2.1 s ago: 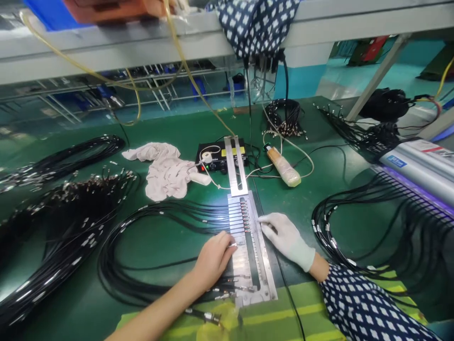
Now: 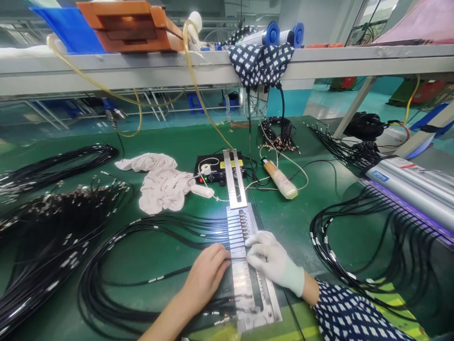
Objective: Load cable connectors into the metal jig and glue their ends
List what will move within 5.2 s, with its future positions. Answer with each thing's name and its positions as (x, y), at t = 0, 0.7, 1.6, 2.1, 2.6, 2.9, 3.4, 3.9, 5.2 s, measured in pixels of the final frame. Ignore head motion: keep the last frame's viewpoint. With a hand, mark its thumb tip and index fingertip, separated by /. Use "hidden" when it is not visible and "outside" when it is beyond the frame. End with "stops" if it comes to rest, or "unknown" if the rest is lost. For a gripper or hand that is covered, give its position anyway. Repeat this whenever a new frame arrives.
black cable with metal connectors: (138, 283) (135, 284) (153, 271) (156, 267) (170, 262) (174, 262) (175, 262) (164, 268) (151, 280)
left hand: (227, 260)/(231, 260) (226, 268)/(232, 266) (223, 258)/(235, 252) (222, 256)/(235, 251) (242, 267)/(251, 255) (257, 262)/(258, 260) (255, 259)/(254, 261) (262, 262)/(253, 269) (261, 278)/(253, 280)
right hand: (250, 256)/(252, 263) (246, 266)/(248, 269) (264, 235)/(260, 233) (263, 236)/(259, 234) (262, 248)/(261, 259) (260, 250)/(259, 263) (258, 251)/(260, 268) (256, 260)/(262, 273) (259, 266)/(266, 279)

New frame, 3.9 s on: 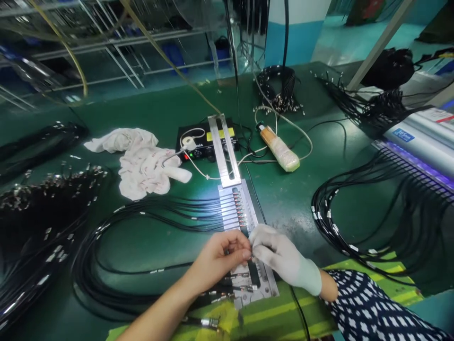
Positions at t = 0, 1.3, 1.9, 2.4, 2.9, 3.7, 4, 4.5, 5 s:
black cable with metal connectors: (135, 273) (126, 283) (128, 278) (127, 278) (131, 277) stops
left hand: (257, 252)/(248, 255) (256, 266)/(248, 266) (250, 249)/(250, 253) (250, 252)/(254, 253) (250, 250)/(251, 256) (246, 247)/(247, 255) (247, 247)/(247, 254) (254, 253)/(247, 253) (246, 249)/(247, 251)
right hand: (250, 248)/(257, 259) (253, 256)/(262, 265) (256, 244)/(263, 256) (257, 239)/(265, 254) (262, 254)/(259, 259) (255, 247)/(258, 255) (255, 247)/(258, 254) (252, 248)/(260, 256) (254, 244)/(257, 251)

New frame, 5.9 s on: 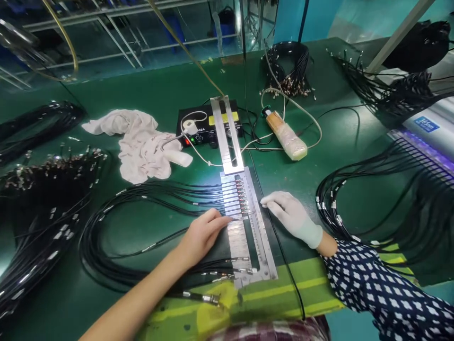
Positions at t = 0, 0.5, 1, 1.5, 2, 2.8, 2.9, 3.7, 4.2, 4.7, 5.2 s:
black cable with metal connectors: hidden hidden hidden hidden (121, 286) (160, 245) stops
black cable with metal connectors: hidden hidden hidden hidden hidden hidden hidden (153, 274) (156, 263) (161, 260) (158, 267)
left hand: (221, 224)/(232, 221) (227, 221)/(234, 221) (222, 230)/(235, 220) (214, 278)/(219, 259) (201, 261)/(205, 261) (222, 230)/(229, 224) (222, 230)/(232, 224) (225, 261)/(226, 264) (232, 230)/(235, 232) (232, 237)/(245, 232) (231, 252)/(237, 239)

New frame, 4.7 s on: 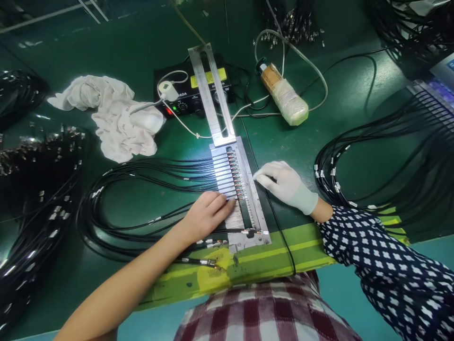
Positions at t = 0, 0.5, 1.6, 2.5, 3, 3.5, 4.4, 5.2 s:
black cable with metal connectors: hidden (151, 248) (153, 237) (144, 240) (155, 231) hidden hidden hidden
black cable with metal connectors: hidden hidden hidden (139, 256) (159, 237) (162, 232) (149, 238) hidden
black cable with metal connectors: hidden hidden hidden hidden hidden hidden (129, 261) (143, 252)
left hand: (225, 209)/(238, 204) (225, 223)/(231, 210) (217, 214)/(231, 206) (199, 226)/(203, 220) (224, 220)/(229, 215) (221, 219)/(229, 211) (197, 246)/(204, 239) (213, 234)/(224, 225)
right hand: (257, 176)/(255, 181) (257, 176)/(254, 181) (257, 176)/(254, 182) (258, 198)/(253, 193) (260, 189)/(253, 188) (260, 189)/(252, 187) (259, 190)/(254, 190) (241, 227)/(248, 221)

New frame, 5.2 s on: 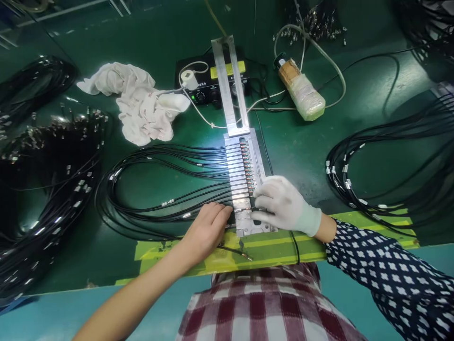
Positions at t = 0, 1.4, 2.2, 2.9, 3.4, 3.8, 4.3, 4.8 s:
black cable with metal connectors: (165, 220) (151, 215) (171, 216) (172, 217) hidden hidden hidden hidden
black cable with metal connectors: (156, 237) (156, 237) (156, 237) (156, 237) (144, 232) (139, 234) (149, 223) (166, 220)
left hand: (223, 217)/(234, 210) (213, 215)/(225, 203) (224, 212)/(238, 204) (225, 231)/(228, 225) (188, 241)/(192, 238) (186, 244)/(191, 242) (205, 230)/(208, 224) (227, 218)/(233, 213)
right hand: (250, 213)/(257, 208) (267, 180)/(260, 182) (266, 180)/(260, 183) (272, 188)/(266, 192) stops

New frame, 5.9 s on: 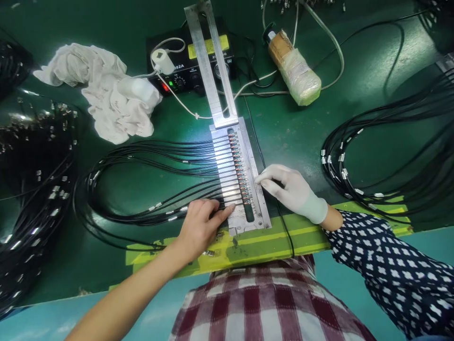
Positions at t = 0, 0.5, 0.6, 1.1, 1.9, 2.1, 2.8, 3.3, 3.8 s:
black cable with metal connectors: (131, 241) (127, 246) (129, 245) (128, 245) (154, 225) (156, 223) (148, 234) (149, 234) hidden
black cable with metal connectors: (128, 248) (128, 248) (128, 248) (128, 248) (128, 248) (128, 248) (128, 248) (127, 243) (119, 244)
left hand: (219, 214)/(232, 206) (209, 237)/(212, 229) (207, 239)/(208, 235) (191, 244)/(191, 240) (216, 222)/(233, 211) (217, 221)/(235, 211) (215, 225)/(230, 211) (193, 258)/(199, 250) (191, 252)/(197, 250)
right hand: (261, 180)/(256, 184) (264, 181)/(258, 185) (264, 180)/(258, 185) (263, 179)/(257, 183) (262, 180)/(256, 184) (262, 180)/(257, 183) (261, 178)/(256, 183) (262, 178)/(257, 182) (205, 274)/(221, 246)

